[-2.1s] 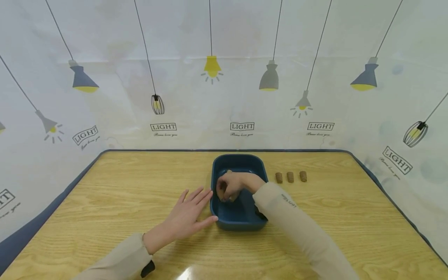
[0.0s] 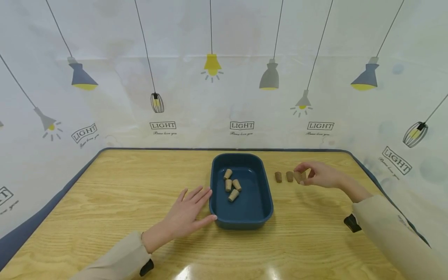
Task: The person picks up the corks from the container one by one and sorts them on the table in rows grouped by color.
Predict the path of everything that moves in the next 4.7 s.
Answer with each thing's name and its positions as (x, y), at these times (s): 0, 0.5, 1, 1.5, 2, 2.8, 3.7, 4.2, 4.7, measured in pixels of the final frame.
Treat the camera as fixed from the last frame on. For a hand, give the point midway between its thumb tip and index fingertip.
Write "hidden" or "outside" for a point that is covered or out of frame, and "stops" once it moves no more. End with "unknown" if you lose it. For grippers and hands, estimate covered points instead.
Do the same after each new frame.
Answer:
dark brown cork: (298, 177) (313, 181) (318, 183) (319, 179) (315, 175) stops
right hand: (293, 175) (307, 179) (314, 180) (314, 175) (310, 172) (310, 173) (300, 170) (280, 175) (265, 169)

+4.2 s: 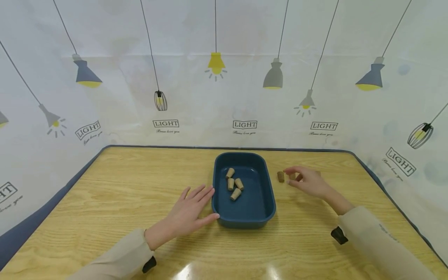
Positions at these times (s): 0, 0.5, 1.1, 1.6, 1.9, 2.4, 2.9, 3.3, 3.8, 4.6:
right hand: (283, 174) (268, 168) (252, 152) (239, 146) (233, 144) (226, 149) (225, 157) (225, 163) (226, 166) (226, 168)

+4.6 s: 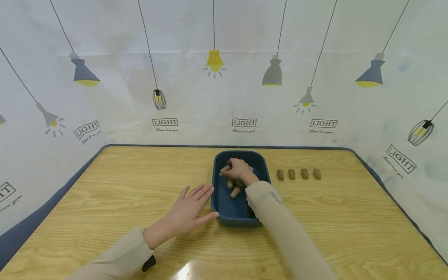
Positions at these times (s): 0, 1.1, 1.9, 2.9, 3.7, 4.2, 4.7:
light tan cork: (225, 170) (225, 170) (225, 165) (236, 164) (263, 174) (278, 181) (281, 190)
right hand: (225, 167) (224, 167) (223, 164) (234, 163) (259, 173) (275, 179) (278, 187)

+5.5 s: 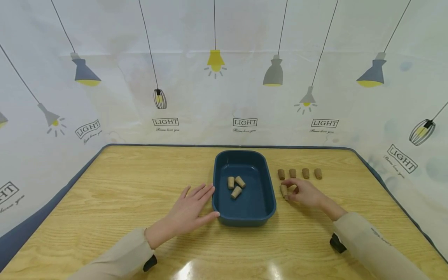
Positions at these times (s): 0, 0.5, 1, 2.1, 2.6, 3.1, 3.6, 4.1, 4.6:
right hand: (282, 188) (281, 188) (283, 187) (252, 158) (228, 154) (221, 159) (222, 167) (227, 173) (228, 179)

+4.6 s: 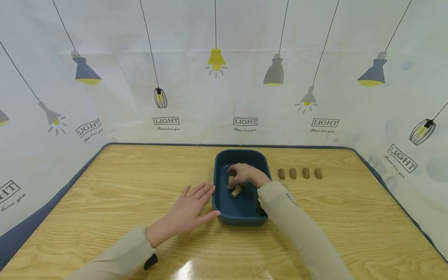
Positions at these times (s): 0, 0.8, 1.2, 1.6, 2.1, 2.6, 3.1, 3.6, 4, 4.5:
light tan cork: (231, 181) (230, 173) (228, 167) (234, 162) (249, 166) (266, 172) (283, 180) (297, 186) (303, 191) (300, 189)
right hand: (229, 178) (229, 173) (226, 166) (232, 162) (247, 167) (262, 171) (278, 178) (293, 184) stops

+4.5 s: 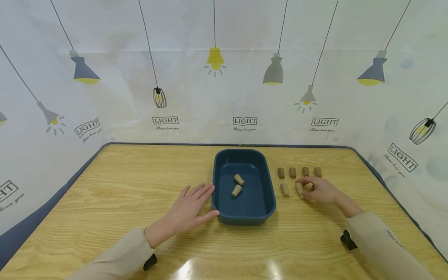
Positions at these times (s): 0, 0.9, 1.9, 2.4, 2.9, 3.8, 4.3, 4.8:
right hand: (296, 185) (295, 185) (267, 157) (242, 151) (226, 155) (227, 168) (233, 173) (237, 177)

